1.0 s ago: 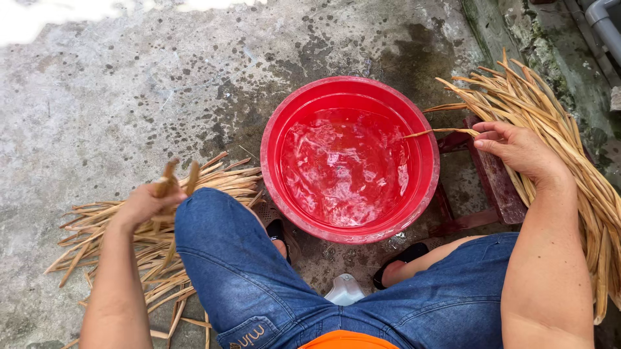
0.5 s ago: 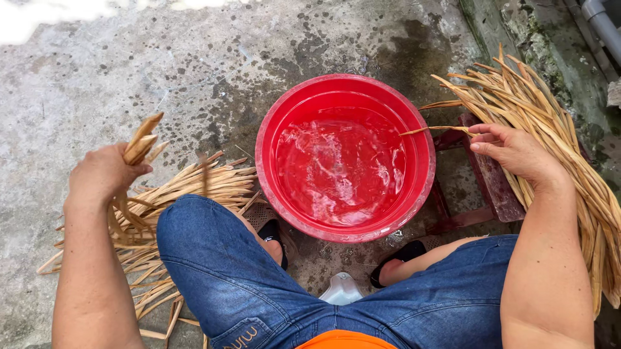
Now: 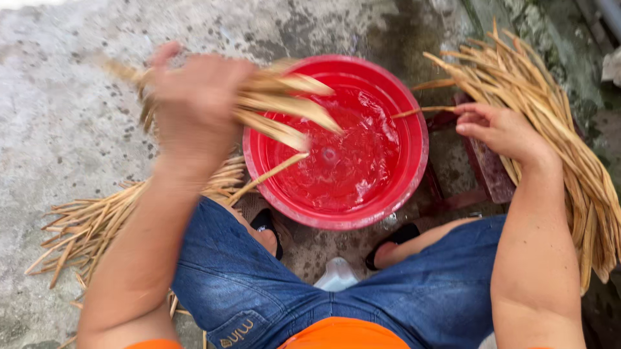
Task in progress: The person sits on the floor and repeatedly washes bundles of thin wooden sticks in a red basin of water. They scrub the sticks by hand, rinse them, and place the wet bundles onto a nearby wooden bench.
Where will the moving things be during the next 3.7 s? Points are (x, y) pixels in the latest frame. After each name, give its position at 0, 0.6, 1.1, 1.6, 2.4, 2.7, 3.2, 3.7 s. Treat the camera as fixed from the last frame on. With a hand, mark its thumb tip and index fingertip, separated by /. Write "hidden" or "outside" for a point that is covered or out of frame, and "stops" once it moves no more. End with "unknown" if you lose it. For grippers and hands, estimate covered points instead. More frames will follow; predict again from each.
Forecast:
bundle of thin tan sticks: (218, 95) (347, 127) (332, 131) (336, 137) (323, 130) (301, 109) (289, 122) (345, 117)
left hand: (242, 87)/(240, 90) (297, 158)/(294, 122) (287, 196)/(293, 171) (222, 175)/(212, 147) (303, 77)/(305, 76) (259, 40)/(261, 42) (176, 38)/(190, 46) (345, 89)/(336, 105)
right hand: (460, 128)/(455, 112) (390, 153)/(396, 138) (315, 179)/(344, 156) (351, 184)/(351, 179) (332, 155)/(341, 140) (335, 162)/(338, 140) (357, 173)/(354, 162) (329, 128)/(327, 105)

